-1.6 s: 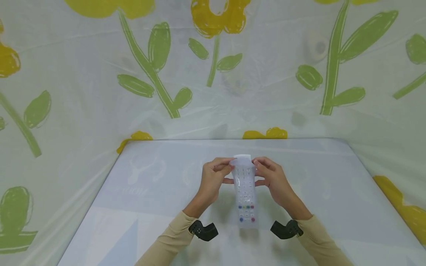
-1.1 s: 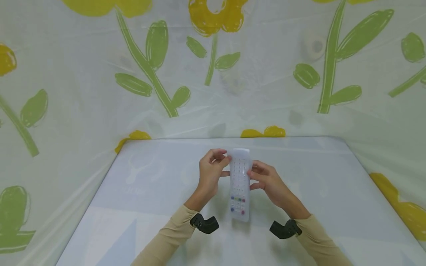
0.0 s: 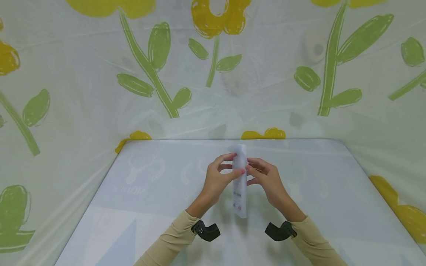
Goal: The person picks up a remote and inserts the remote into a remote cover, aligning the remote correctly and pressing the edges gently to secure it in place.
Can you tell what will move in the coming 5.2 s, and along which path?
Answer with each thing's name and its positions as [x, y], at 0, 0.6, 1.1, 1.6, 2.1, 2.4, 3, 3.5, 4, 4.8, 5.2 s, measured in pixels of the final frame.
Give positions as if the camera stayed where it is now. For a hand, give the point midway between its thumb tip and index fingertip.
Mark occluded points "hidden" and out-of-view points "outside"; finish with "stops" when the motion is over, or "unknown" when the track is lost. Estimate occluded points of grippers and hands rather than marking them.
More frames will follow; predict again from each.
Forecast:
white remote in translucent cover: [240, 182] [240, 182] [238, 181] [242, 183] [245, 187] [243, 189] [243, 192] [241, 194] [239, 191] [237, 192] [241, 189]
left hand: [239, 163] [236, 163] [234, 163] [230, 160] [231, 164] [230, 166] [231, 171] [231, 171] [232, 164] [237, 165] [233, 164]

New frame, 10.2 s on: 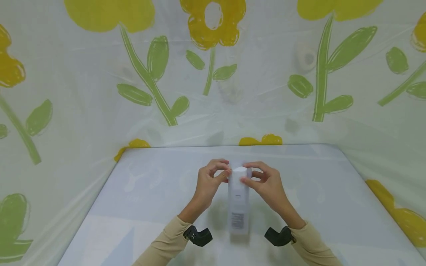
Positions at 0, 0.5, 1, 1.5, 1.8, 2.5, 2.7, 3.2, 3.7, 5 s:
white remote in translucent cover: [238, 199] [238, 198] [240, 198] [239, 196] [237, 197] [240, 194] [240, 193] [242, 190] [244, 187] [241, 179]
left hand: [230, 171] [231, 168] [234, 170] [234, 170] [232, 170] [239, 198] [238, 210] [236, 218] [236, 214] [229, 198]
right hand: [241, 174] [243, 173] [247, 173] [248, 170] [244, 174] [248, 170] [249, 169] [253, 166] [256, 161] [251, 166]

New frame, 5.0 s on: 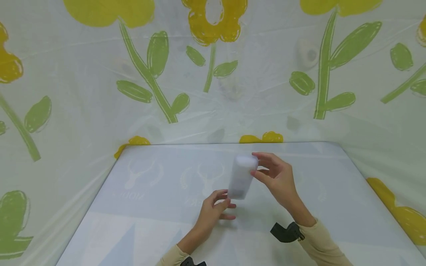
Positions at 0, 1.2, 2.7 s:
white remote in translucent cover: [242, 177] [235, 189] [238, 189]
left hand: [229, 196] [221, 171] [229, 180]
right hand: [252, 164] [245, 205] [242, 185]

